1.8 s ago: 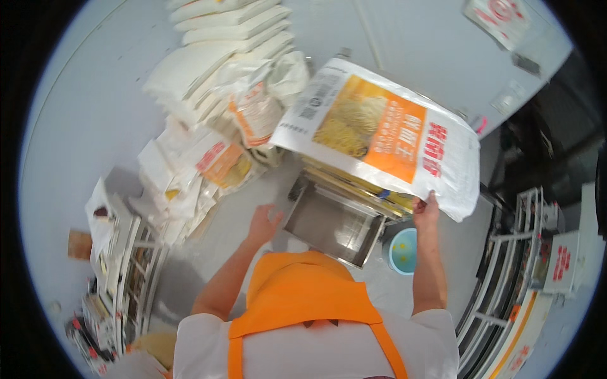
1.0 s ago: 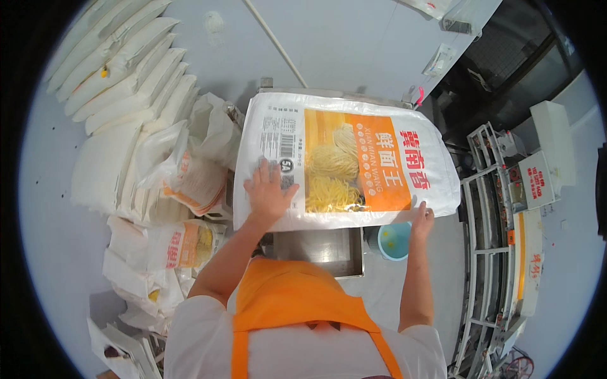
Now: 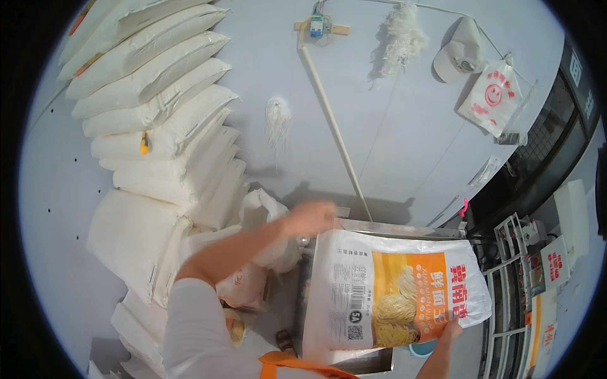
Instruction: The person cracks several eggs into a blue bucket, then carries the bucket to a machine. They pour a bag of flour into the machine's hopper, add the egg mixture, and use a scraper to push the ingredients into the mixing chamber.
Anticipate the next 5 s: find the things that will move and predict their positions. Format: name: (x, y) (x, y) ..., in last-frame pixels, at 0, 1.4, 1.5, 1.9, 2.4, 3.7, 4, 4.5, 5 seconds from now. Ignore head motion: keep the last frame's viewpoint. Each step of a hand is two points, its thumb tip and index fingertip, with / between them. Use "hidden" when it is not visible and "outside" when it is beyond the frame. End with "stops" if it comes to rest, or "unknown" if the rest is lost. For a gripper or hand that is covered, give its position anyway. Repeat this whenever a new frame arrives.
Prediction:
white and orange flour sack: (394, 292) (393, 293) (397, 296) (396, 298) (427, 299) (447, 284) (457, 288) (443, 297) (420, 295)
light blue plastic bucket: (422, 349) (422, 349) (422, 349) (422, 349) (422, 349) (410, 335) (425, 339) (437, 374) outside
right hand: (458, 314)/(452, 323) (452, 319)/(452, 334) (453, 320)/(453, 334) (450, 319)/(450, 333) (455, 315)/(453, 325) (419, 347)/(418, 350) (429, 356)/(427, 358) outside outside

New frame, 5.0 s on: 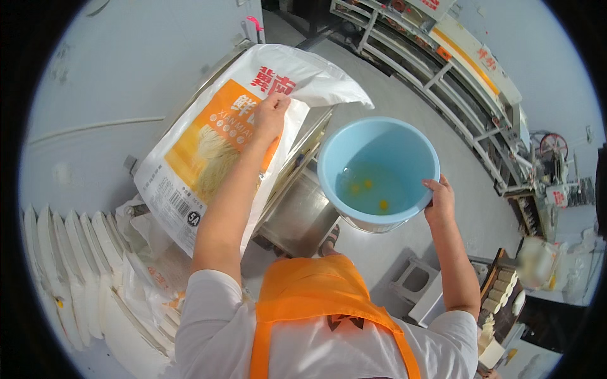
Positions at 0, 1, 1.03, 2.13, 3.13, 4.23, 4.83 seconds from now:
white and orange flour sack: (228, 137) (197, 166) (197, 166) (194, 177) (186, 179) (184, 178) (208, 148)
light blue plastic bucket: (378, 173) (306, 128) (305, 128) (279, 123) (248, 120) (247, 124) (394, 68)
left hand: (288, 100)/(286, 101) (164, 110)/(169, 107) (163, 111)/(168, 107) (164, 114)/(172, 108) (164, 118)/(173, 111) (170, 100)/(178, 97) (245, 63)/(250, 68)
right hand: (426, 181)/(428, 170) (325, 45)/(339, 40) (322, 44)/(336, 39) (257, 44)/(279, 31) (214, 63)/(222, 52) (226, 60)/(237, 40) (463, 53)/(454, 52)

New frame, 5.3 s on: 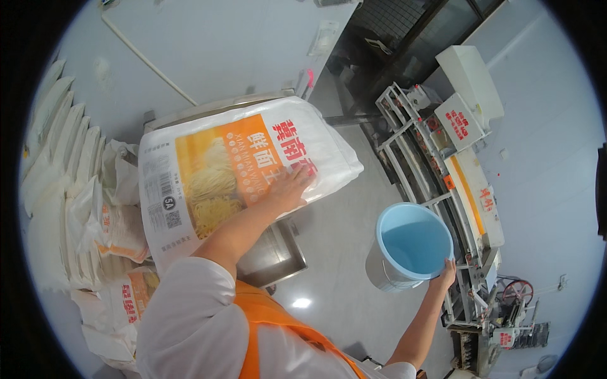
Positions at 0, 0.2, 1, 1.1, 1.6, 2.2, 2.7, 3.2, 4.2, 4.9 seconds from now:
white and orange flour sack: (232, 172) (243, 172) (244, 223) stops
light blue plastic bucket: (411, 245) (415, 246) (402, 221) (399, 220) (369, 258) (396, 243) (381, 257) (368, 264) (353, 278) (350, 273)
left hand: (304, 201)/(313, 175) (305, 196)/(313, 170) (340, 191)/(355, 196) (338, 187)/(363, 192) (308, 133)/(338, 144) (279, 226)/(288, 242) (282, 231)/(291, 247) (280, 233)/(293, 245) (276, 236)/(291, 242) (272, 244)/(271, 240)
right hand: (447, 259)/(451, 254) (448, 264)/(450, 258) (452, 238)/(458, 228) (451, 237)/(458, 226) (438, 254)/(445, 235) (457, 266)/(466, 251) (449, 274)/(461, 257) (436, 275)/(451, 254) (406, 288)/(427, 263) (405, 282)/(424, 258)

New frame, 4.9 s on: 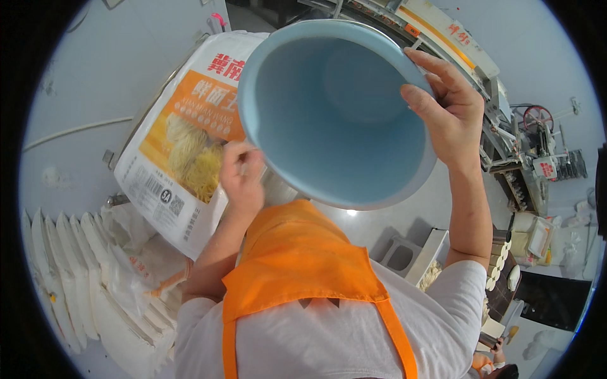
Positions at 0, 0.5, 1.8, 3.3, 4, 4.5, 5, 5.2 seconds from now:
light blue plastic bucket: (339, 114) (328, 122) (332, 134) (374, 109) (371, 106) (374, 110) (382, 114) (382, 115)
left hand: (255, 149)/(255, 148) (331, 125)/(339, 110) (318, 134)/(326, 119) (335, 123)/(336, 109) (327, 133)/(335, 115) (307, 118)/(316, 115) (315, 129)/(323, 128) (319, 130)/(327, 129)
right hand: (404, 89)/(407, 55) (384, 96)/(380, 61) (373, 106)/(371, 71) (430, 99)/(436, 75) (428, 103)/(433, 78) (434, 114)/(441, 91) (432, 123)/(439, 96) (430, 124)/(438, 97)

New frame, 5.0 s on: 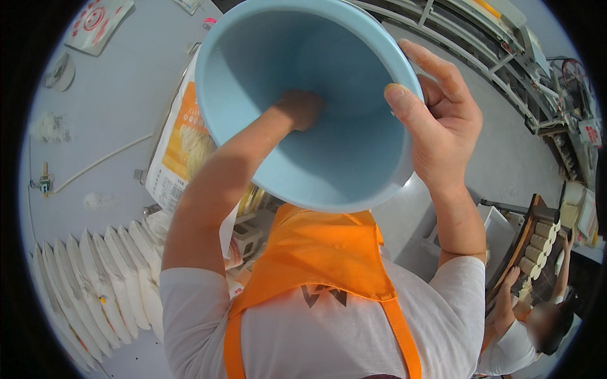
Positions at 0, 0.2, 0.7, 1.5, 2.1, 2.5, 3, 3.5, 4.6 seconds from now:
light blue plastic bucket: (309, 101) (305, 104) (297, 107) (288, 96) (285, 101) (278, 102) (274, 104) (286, 96) (346, 126)
left hand: (310, 114)/(322, 110) (314, 114)/(326, 111) (313, 117)/(321, 115) (301, 115)/(310, 117) (309, 106)/(314, 108) (316, 105)/(321, 101) (317, 109)/(317, 109) (289, 103)/(301, 102) (305, 129)/(315, 121)
right hand: (392, 92)/(400, 47) (386, 95)/(395, 49) (377, 95)/(383, 48) (369, 80)/(373, 33) (366, 89)/(367, 38) (364, 98)/(368, 41) (360, 95)/(360, 44) (370, 69)/(376, 30) (419, 97)/(423, 89)

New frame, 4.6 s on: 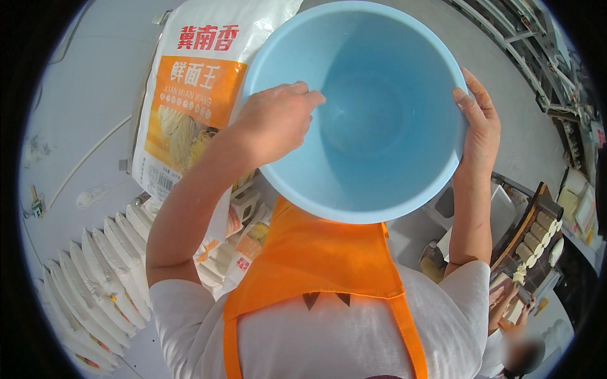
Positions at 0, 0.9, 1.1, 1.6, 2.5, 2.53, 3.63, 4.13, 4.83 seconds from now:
light blue plastic bucket: (355, 112) (332, 129) (331, 132) (327, 140) (324, 144) (324, 143) (349, 104) (374, 83) (310, 53)
left hand: (302, 116)/(314, 102) (323, 144)/(324, 140) (322, 143)/(324, 142) (322, 148)/(321, 146) (325, 119)/(323, 114) (326, 119)/(323, 114) (278, 80)/(324, 101) (156, 149)/(201, 131) (135, 258)/(143, 253)
right hand: (457, 91)/(459, 75) (418, 105)/(423, 83) unknown

